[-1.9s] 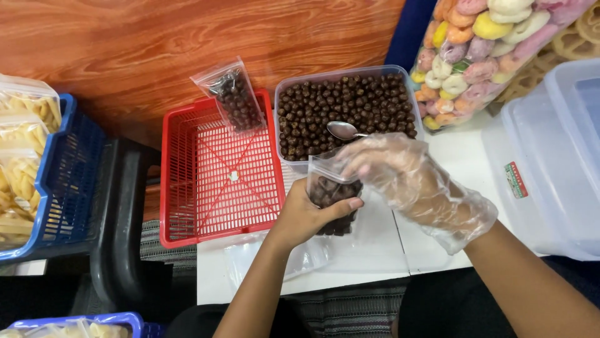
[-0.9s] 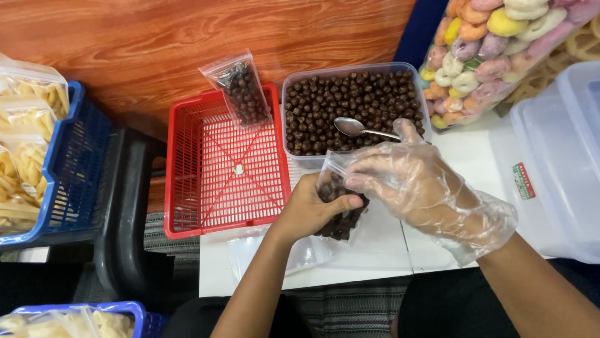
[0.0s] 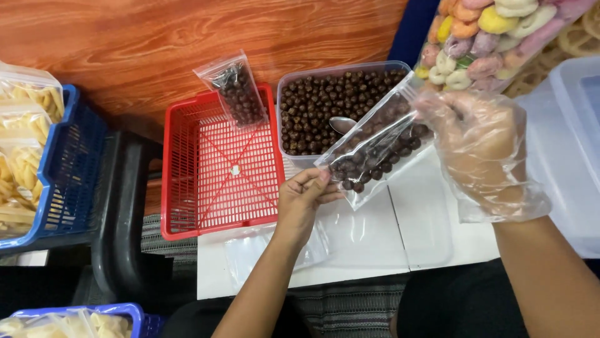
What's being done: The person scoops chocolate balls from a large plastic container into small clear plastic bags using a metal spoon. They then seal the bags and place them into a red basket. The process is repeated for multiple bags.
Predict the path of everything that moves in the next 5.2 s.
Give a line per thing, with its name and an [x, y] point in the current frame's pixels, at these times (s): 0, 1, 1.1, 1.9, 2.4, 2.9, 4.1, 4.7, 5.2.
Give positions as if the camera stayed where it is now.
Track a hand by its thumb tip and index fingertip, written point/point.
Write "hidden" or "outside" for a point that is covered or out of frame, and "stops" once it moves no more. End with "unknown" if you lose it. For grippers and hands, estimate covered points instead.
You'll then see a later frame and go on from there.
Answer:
clear zip bag of chocolate balls: [375, 143] [368, 139] [369, 140] [355, 171] [364, 162] [376, 143] [372, 140] [377, 149] [350, 169]
left hand: [327, 175]/[331, 173] [322, 177]/[306, 178] [321, 176]/[323, 173] [367, 196]/[336, 142] [376, 200]/[343, 146] [355, 189]/[316, 156] [319, 172]/[326, 188] [314, 178]/[325, 187] [381, 200]/[325, 145]
right hand: [425, 107]/[443, 144] [421, 92]/[417, 109] [420, 96]/[418, 116] [383, 150]/[385, 150] [391, 141]/[412, 146] [401, 136]/[463, 151] [419, 126]/[518, 145] [404, 142]/[516, 155] [370, 169]/[394, 129]

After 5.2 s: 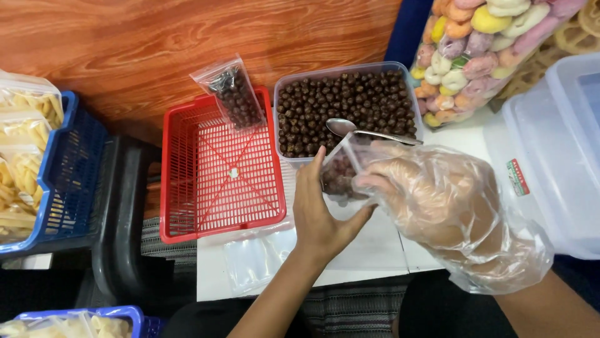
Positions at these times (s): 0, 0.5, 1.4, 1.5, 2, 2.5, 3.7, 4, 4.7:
clear zip bag of chocolate balls: [343, 173] [342, 191] [349, 230] [354, 238] [333, 209] [295, 175] [296, 176] [283, 172] [301, 188]
left hand: [377, 202]/[319, 149] [381, 213]/[337, 162] [373, 240]/[389, 198] [371, 248]/[392, 227] [347, 199]/[353, 159] [293, 158]/[299, 123] [275, 164]/[290, 129] [248, 158]/[265, 122] [284, 169]/[307, 139]
right hand: [363, 172]/[384, 132] [358, 199]/[357, 184] [352, 208]/[361, 211] [356, 205]/[358, 213] [344, 179]/[348, 143] [352, 202]/[350, 210] [349, 204]/[340, 189] [327, 212]/[324, 195] [331, 216]/[321, 203]

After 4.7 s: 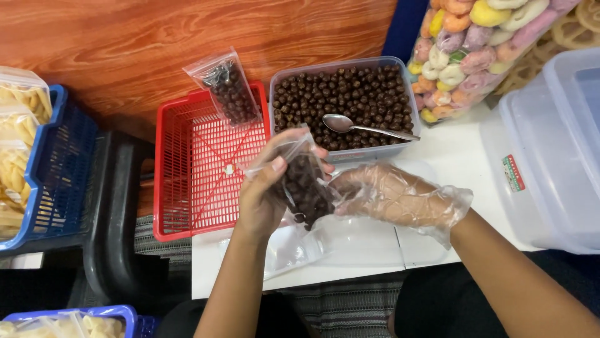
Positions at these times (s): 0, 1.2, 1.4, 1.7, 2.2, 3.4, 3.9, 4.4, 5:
clear zip bag of chocolate balls: [300, 183] [337, 177] [330, 175] [328, 175] [324, 179] [339, 180] [336, 182] [326, 180] [329, 180]
left hand: [283, 164]/[307, 133] [385, 203]/[313, 124] [372, 188]/[319, 133] [363, 185]/[311, 131] [359, 188]/[316, 144] [371, 196]/[330, 141] [371, 189]/[326, 133] [361, 187]/[315, 136] [357, 189]/[315, 140]
right hand: [331, 211]/[320, 199] [312, 235]/[308, 183] [335, 232]/[328, 162] [376, 157]/[365, 141] [333, 203]/[326, 167] [341, 207]/[331, 189] [349, 198]/[347, 190] [350, 189]/[342, 183] [344, 198]/[333, 187]

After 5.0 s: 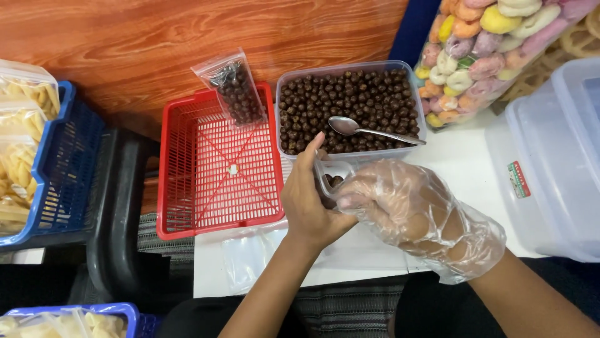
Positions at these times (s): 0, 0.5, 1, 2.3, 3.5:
clear zip bag of chocolate balls: [334, 181] [335, 184] [324, 170] [323, 157] [324, 157]
metal spoon: [364, 131] [364, 131] [363, 116] [361, 109] [368, 124]
left hand: [361, 190]/[319, 141] [374, 198]/[325, 140] [355, 176]/[301, 132] [355, 160]/[299, 119] [364, 164]/[303, 120]
right hand: [349, 199]/[337, 188] [378, 128]/[377, 113] [370, 117]/[380, 125] [378, 111]/[381, 112] [391, 132]/[393, 137]

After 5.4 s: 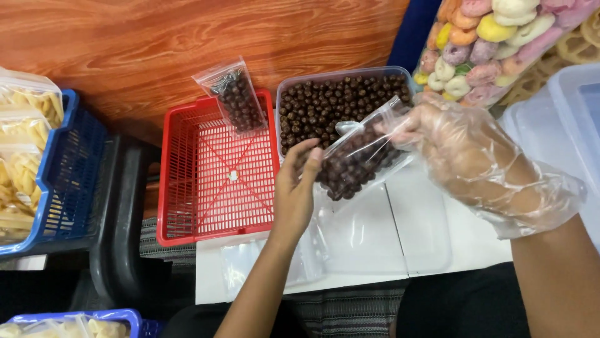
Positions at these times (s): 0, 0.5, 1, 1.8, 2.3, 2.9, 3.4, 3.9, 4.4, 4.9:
clear zip bag of chocolate balls: [361, 155] [365, 138] [358, 142] [365, 140] [363, 146] [344, 161] [352, 156] [375, 171] [349, 212] [343, 214]
left hand: [318, 156]/[320, 145] [323, 169]/[323, 164] [320, 169]/[319, 170] [326, 170]/[327, 173] [326, 173]/[330, 170] [291, 176]/[323, 157] [330, 183]/[327, 164] [366, 208]/[353, 182] [380, 222]/[376, 196] [358, 190]/[362, 182]
right hand: [399, 137]/[398, 140] [406, 120]/[406, 120] [382, 137]/[413, 138] [390, 131]/[424, 132] [389, 137]/[416, 133] [387, 154]/[401, 155] [387, 155]/[400, 124] [402, 136]/[403, 142] [367, 186]/[363, 188] [358, 170]/[331, 136]

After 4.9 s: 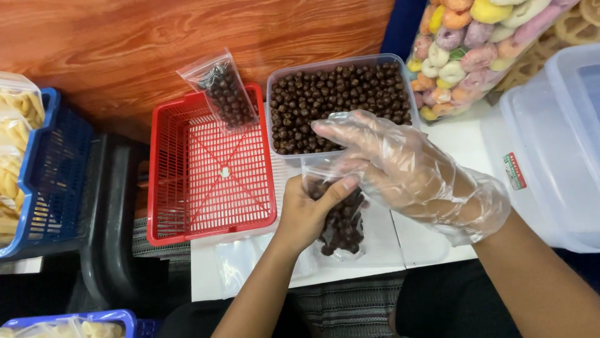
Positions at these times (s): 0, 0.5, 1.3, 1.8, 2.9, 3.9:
clear zip bag of chocolate balls: [337, 209] [308, 183] [299, 176] [307, 168] [358, 142] [357, 141]
left hand: [352, 184]/[357, 176] [313, 152]/[314, 149] [294, 139]/[297, 145] [311, 148]/[307, 140] [355, 195]/[343, 165] [359, 201]/[340, 202]
right hand: [351, 164]/[323, 128] [336, 187]/[331, 184] [311, 178]/[313, 180] [296, 219]/[305, 191] [393, 93]/[381, 99] [384, 107]/[383, 105]

